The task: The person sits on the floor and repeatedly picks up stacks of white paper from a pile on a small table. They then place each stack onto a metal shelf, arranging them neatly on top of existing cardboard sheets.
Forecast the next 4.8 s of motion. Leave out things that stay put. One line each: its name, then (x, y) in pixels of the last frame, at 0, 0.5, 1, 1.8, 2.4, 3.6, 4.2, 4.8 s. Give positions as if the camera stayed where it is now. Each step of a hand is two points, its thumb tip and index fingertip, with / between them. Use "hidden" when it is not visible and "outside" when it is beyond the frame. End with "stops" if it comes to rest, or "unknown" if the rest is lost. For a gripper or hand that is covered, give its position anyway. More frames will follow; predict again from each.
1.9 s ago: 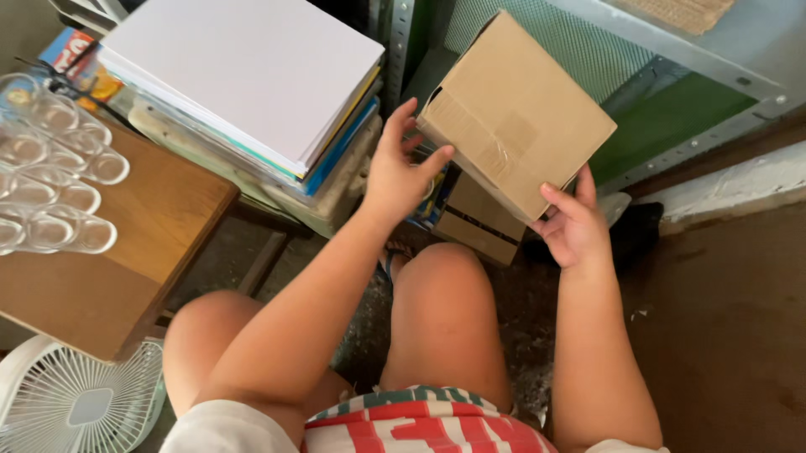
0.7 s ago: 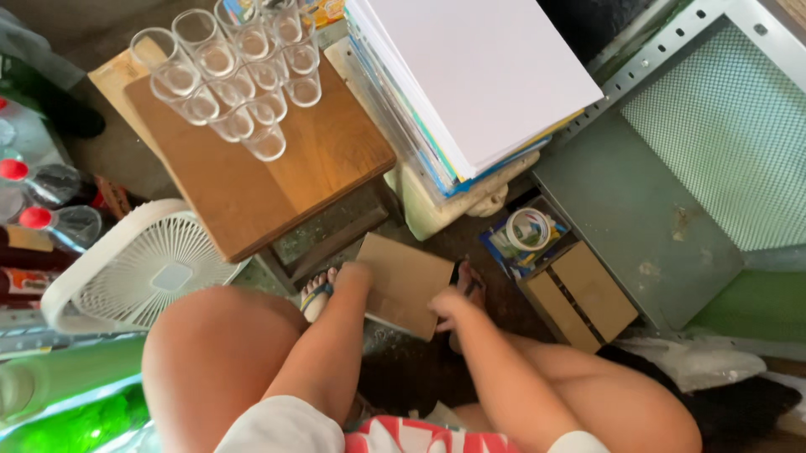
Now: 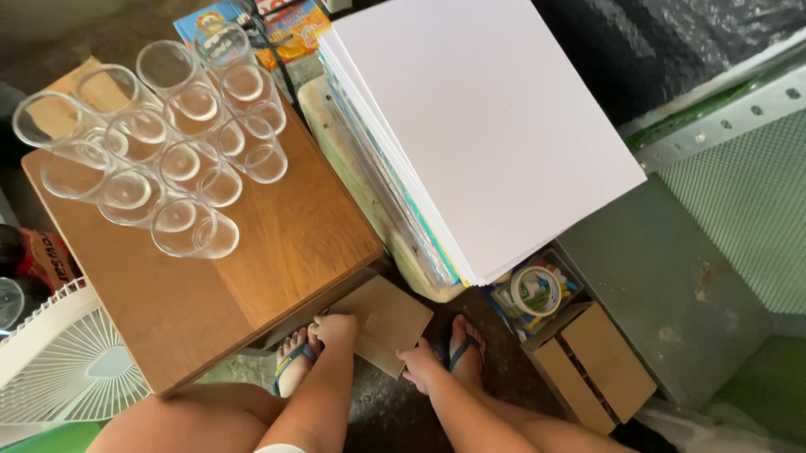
small taped cardboard box: (382, 322) (383, 315) (403, 303) stops
thin stack of white paper: (485, 132) (485, 132) (485, 132) (485, 132) (485, 132) (485, 132) (522, 115) (515, 117)
left hand: (350, 317)/(319, 320) (341, 308)/(331, 320) (438, 313)/(429, 319) outside outside (500, 131)/(495, 91) (411, 36)/(390, 11) (412, 31)/(381, 14)
right hand: (397, 349)/(407, 339) (405, 351)/(418, 346) (480, 351)/(481, 336) outside outside (756, 321)/(782, 312) (549, 270)/(600, 249) (550, 278)/(604, 249)

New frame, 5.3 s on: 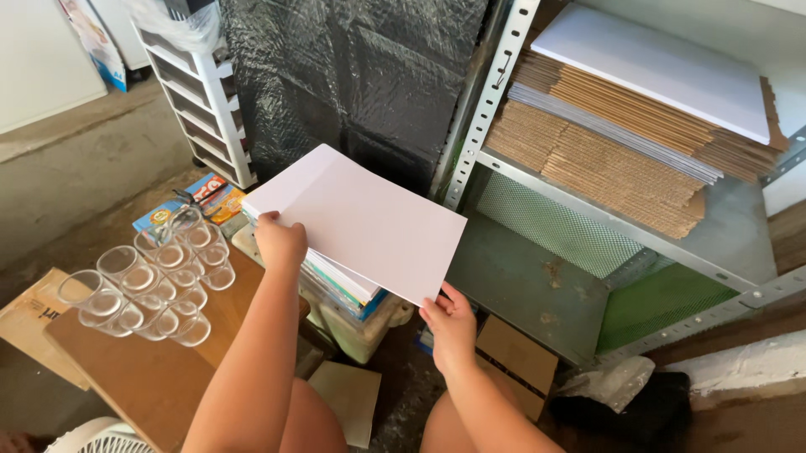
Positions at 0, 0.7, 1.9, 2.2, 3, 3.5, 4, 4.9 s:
thin stack of white paper: (368, 226) (380, 242) (715, 94) (705, 56) (652, 58) (650, 57) (654, 59) (661, 60)
left hand: (292, 227)/(275, 215) (310, 264)/(284, 254) (597, 94)/(569, 46) (596, 47)/(584, 38) (556, 49)/(553, 43) (553, 60)/(552, 48) (543, 67)/(555, 45) (553, 56)/(561, 40)
right hand: (426, 299)/(439, 283) (462, 300)/(469, 283) outside outside (764, 114)/(758, 108) (751, 122)/(765, 110) (750, 123)/(766, 111) (756, 127)/(764, 122)

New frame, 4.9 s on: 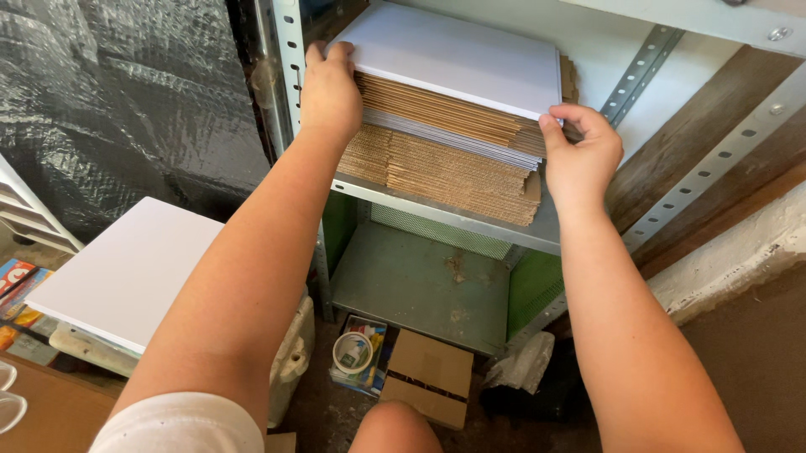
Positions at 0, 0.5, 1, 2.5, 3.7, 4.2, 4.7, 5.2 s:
thin stack of white paper: (126, 271) (126, 271) (126, 271) (173, 293) (182, 311) (207, 320) (207, 319) (199, 331)
left hand: (339, 68)/(348, 49) (352, 71)/(351, 43) (327, 188)/(306, 143) (87, 280)/(46, 287) (104, 344)/(60, 343) (93, 391)/(85, 384) (90, 400)/(88, 377) (71, 413)/(61, 392)
right hand: (546, 117)/(551, 111) (556, 119)/(557, 114) (530, 143)/(536, 141) (223, 362)/(259, 336) (277, 373)/(298, 342) (329, 351)/(339, 327) (330, 349)/(340, 327) (336, 352)/(344, 327)

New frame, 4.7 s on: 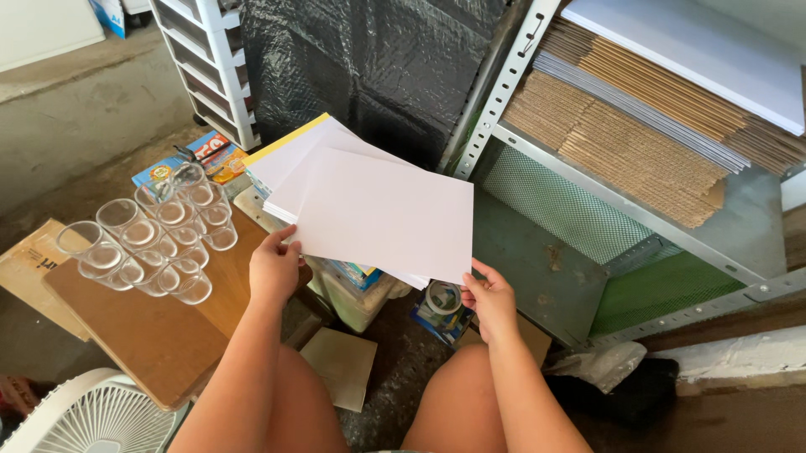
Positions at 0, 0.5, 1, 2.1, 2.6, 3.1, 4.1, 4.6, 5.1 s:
thin stack of white paper: (387, 215) (391, 220) (520, 232) (757, 28) (723, 28) (711, 33) (700, 50) stops
thin stack of white paper: hidden hidden (342, 190) (342, 190) (342, 190) (342, 190) (342, 190) (342, 190) (373, 205)
left hand: (296, 246)/(294, 230) (300, 248)/(290, 231) (376, 265)/(358, 225) (632, 7)/outside (588, 23)/(586, 16) (588, 22)/(576, 22) (476, 156)/(474, 131) (315, 218)/(294, 206) (305, 219)/(264, 203)
right hand: (465, 275)/(474, 261) (475, 278)/(482, 261) (647, 353)/(647, 318) outside (799, 107)/outside (787, 114)/(790, 101) (713, 156)/(731, 144) (474, 258)/(479, 249) (422, 277)/(447, 261)

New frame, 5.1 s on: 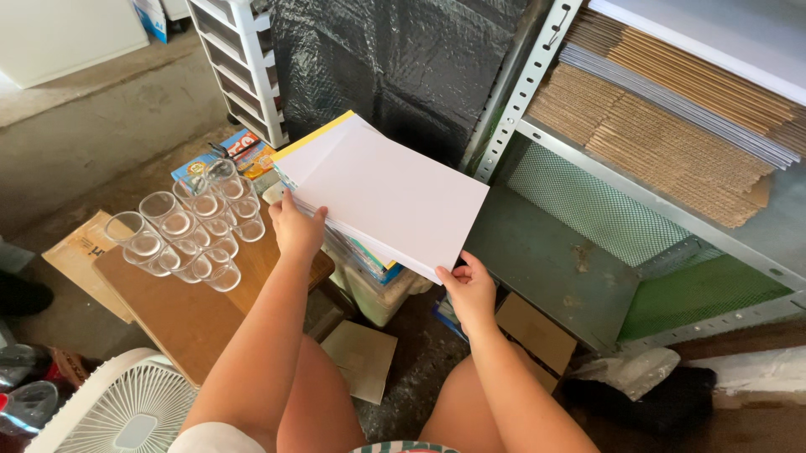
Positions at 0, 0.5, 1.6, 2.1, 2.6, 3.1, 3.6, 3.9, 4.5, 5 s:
thin stack of white paper: (390, 198) (385, 201) (408, 213) (409, 215) (412, 218) (469, 227) (764, 172) outside (764, 8) (734, 18)
left hand: (326, 211)/(288, 195) (322, 211)/(289, 195) (327, 246)/(300, 230) (330, 248)/(316, 227) (334, 249)/(316, 231) (362, 255)/(335, 229) (598, 191)/(560, 123) (672, 83)/(620, 29) (661, 5)/outside (661, 2)/outside
right hand: (437, 269)/(463, 254) (437, 270)/(462, 256) (495, 270)/(511, 255) (495, 271)/(502, 256) (500, 274)/(506, 259) (607, 315)/(611, 290) outside outside outside outside

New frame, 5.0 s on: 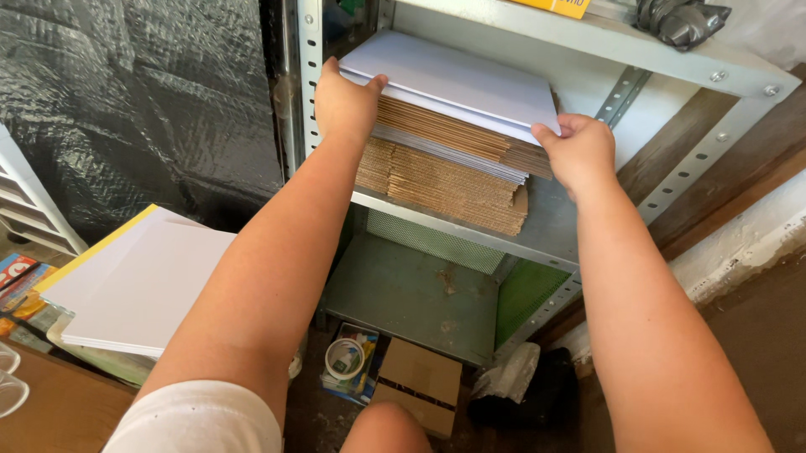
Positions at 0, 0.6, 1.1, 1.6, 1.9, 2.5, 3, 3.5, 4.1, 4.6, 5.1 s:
thin stack of white paper: (145, 287) (145, 287) (145, 287) (145, 287) (145, 287) (145, 287) (153, 326) (153, 328) (167, 340) (179, 343) (190, 337)
left hand: (381, 77)/(329, 60) (381, 83)/(331, 65) (374, 95)/(328, 66) (359, 173)/(322, 134) (254, 297)/(227, 282) (101, 351)/(34, 353) (121, 339)/(58, 335) (119, 346)/(59, 341) (124, 395)/(76, 392) (137, 424)/(76, 384) (144, 412)/(100, 380)
right hand: (536, 124)/(560, 118) (529, 133)/(543, 121) (529, 143)/(539, 129) (546, 156)/(565, 130) (453, 270)/(472, 247) (287, 360)/(319, 329) (265, 372)/(299, 336) (269, 371)/(300, 335) (322, 351)/(333, 326) (325, 361)/(349, 318) (333, 353)/(347, 320)

